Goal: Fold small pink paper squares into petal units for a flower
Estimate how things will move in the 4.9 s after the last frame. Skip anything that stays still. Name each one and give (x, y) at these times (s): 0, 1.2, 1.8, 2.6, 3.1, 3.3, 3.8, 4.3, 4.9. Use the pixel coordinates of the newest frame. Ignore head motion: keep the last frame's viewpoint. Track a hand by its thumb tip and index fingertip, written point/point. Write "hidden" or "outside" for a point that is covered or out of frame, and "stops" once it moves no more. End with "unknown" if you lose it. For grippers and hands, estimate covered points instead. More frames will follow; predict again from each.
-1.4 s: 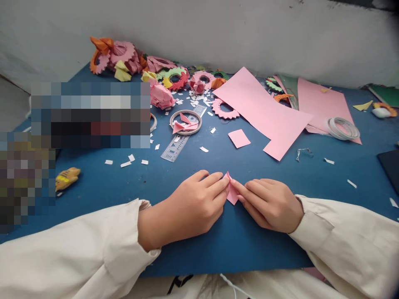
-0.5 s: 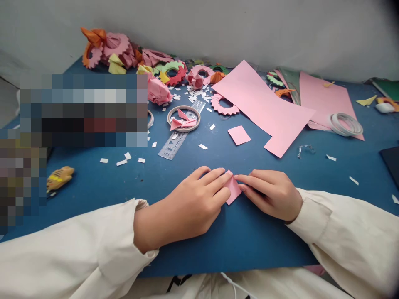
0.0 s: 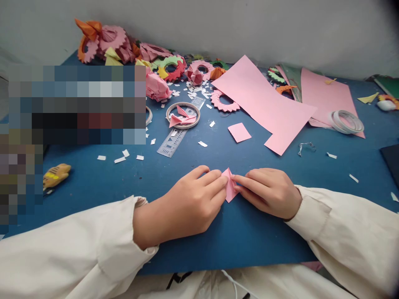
left hand: (222, 197)/(228, 191) (222, 206)/(229, 194) (222, 204)/(230, 192) (217, 183)/(212, 189) (225, 193)/(232, 184) (222, 193)/(235, 183) (219, 194)/(232, 184) stops
right hand: (239, 189)/(234, 182) (237, 189)/(231, 179) (237, 180)/(229, 167) (235, 194)/(239, 194) (236, 194)/(232, 189) (237, 192)/(234, 183) (236, 192)/(233, 176) (237, 189)/(233, 173) (242, 189)/(237, 186)

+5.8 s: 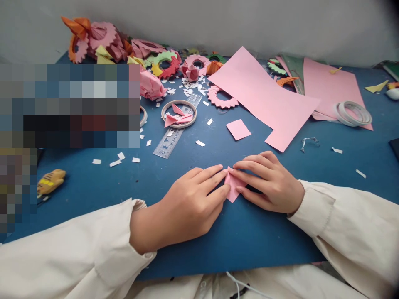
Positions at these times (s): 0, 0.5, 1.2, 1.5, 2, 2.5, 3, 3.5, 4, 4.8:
left hand: (222, 196)/(231, 188) (222, 198)/(231, 188) (222, 200)/(231, 188) (223, 199)/(232, 188) (225, 202)/(233, 186) (224, 205)/(232, 188) (224, 206)/(225, 198) (228, 193)/(228, 179) (225, 191)/(227, 183) (227, 188)/(229, 187)
right hand: (240, 186)/(230, 173) (239, 188)/(231, 171) (240, 188)/(230, 170) (238, 188)/(231, 168) (239, 188)/(231, 171) (239, 188)/(230, 171) (241, 186)/(228, 179) (240, 185)/(244, 178) (241, 190)/(232, 180) (246, 182)/(248, 189)

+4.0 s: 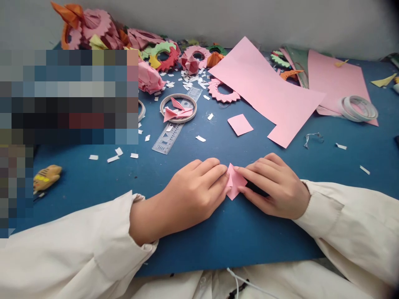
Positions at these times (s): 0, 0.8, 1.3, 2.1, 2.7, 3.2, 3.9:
left hand: (226, 188)/(228, 179) (229, 184)/(231, 183) (226, 170)/(225, 163) (226, 193)/(231, 189) (223, 194)/(232, 185) (225, 195)/(231, 185) (224, 200)/(229, 191)
right hand: (243, 186)/(234, 177) (248, 178)/(251, 186) (242, 182)/(256, 196) (245, 179)/(247, 181) (246, 182)/(249, 185) (245, 193)/(239, 187) (241, 191)/(232, 185)

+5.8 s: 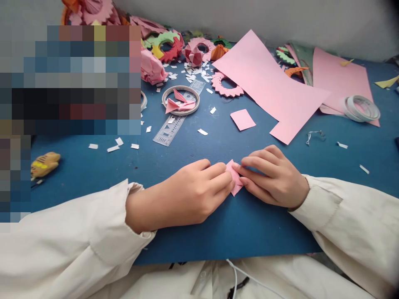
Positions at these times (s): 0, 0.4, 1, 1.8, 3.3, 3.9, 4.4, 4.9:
right hand: (243, 178)/(237, 173) (248, 204)/(242, 192) (244, 200)/(250, 194) (246, 185)/(245, 187) (244, 177)/(233, 167) (245, 176)/(233, 166) (244, 175)/(234, 161) (243, 175)/(233, 159)

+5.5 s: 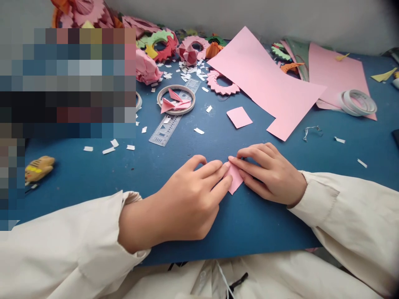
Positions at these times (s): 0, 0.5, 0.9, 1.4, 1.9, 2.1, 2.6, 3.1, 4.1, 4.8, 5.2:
small folded pink paper square: (234, 177) (233, 177) (233, 175) (227, 167) (224, 167) (226, 170) (225, 174) (223, 176) (224, 181) stops
left hand: (219, 195)/(232, 180) (227, 182)/(224, 180) (221, 179)/(216, 186) (231, 165)/(223, 177) (230, 161)/(221, 174) (233, 167)/(223, 180) (233, 169)/(227, 179) (231, 171)/(230, 179) (235, 177)/(227, 186) stops
right hand: (242, 173)/(228, 162) (242, 173)/(230, 162) (240, 175)/(247, 177) (240, 166)/(236, 170) (235, 176)/(224, 153) (231, 183)/(225, 159) (233, 182)/(227, 164) (236, 180)/(231, 169) (236, 182)/(232, 176) (237, 181)/(236, 176) (239, 178)/(236, 178)

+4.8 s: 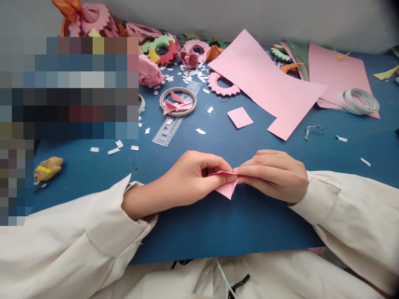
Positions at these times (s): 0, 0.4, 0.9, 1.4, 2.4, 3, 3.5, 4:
small folded pink paper square: (226, 182) (227, 182) (227, 177) (231, 171) (233, 175) (230, 178) (230, 186) (228, 187)
left hand: (238, 176)/(232, 183) (238, 175)/(231, 185) (238, 173)/(228, 190) (230, 169)/(228, 180) (227, 172)/(230, 177) (230, 174)/(218, 190) (237, 181)/(228, 195) (237, 182)/(226, 195)
right hand: (238, 180)/(237, 175) (240, 177)/(237, 177) (244, 175)/(241, 176) (244, 176)/(248, 183) (240, 174)/(249, 186) (240, 186)/(234, 164) (240, 190)/(233, 175) (241, 186)/(235, 176)

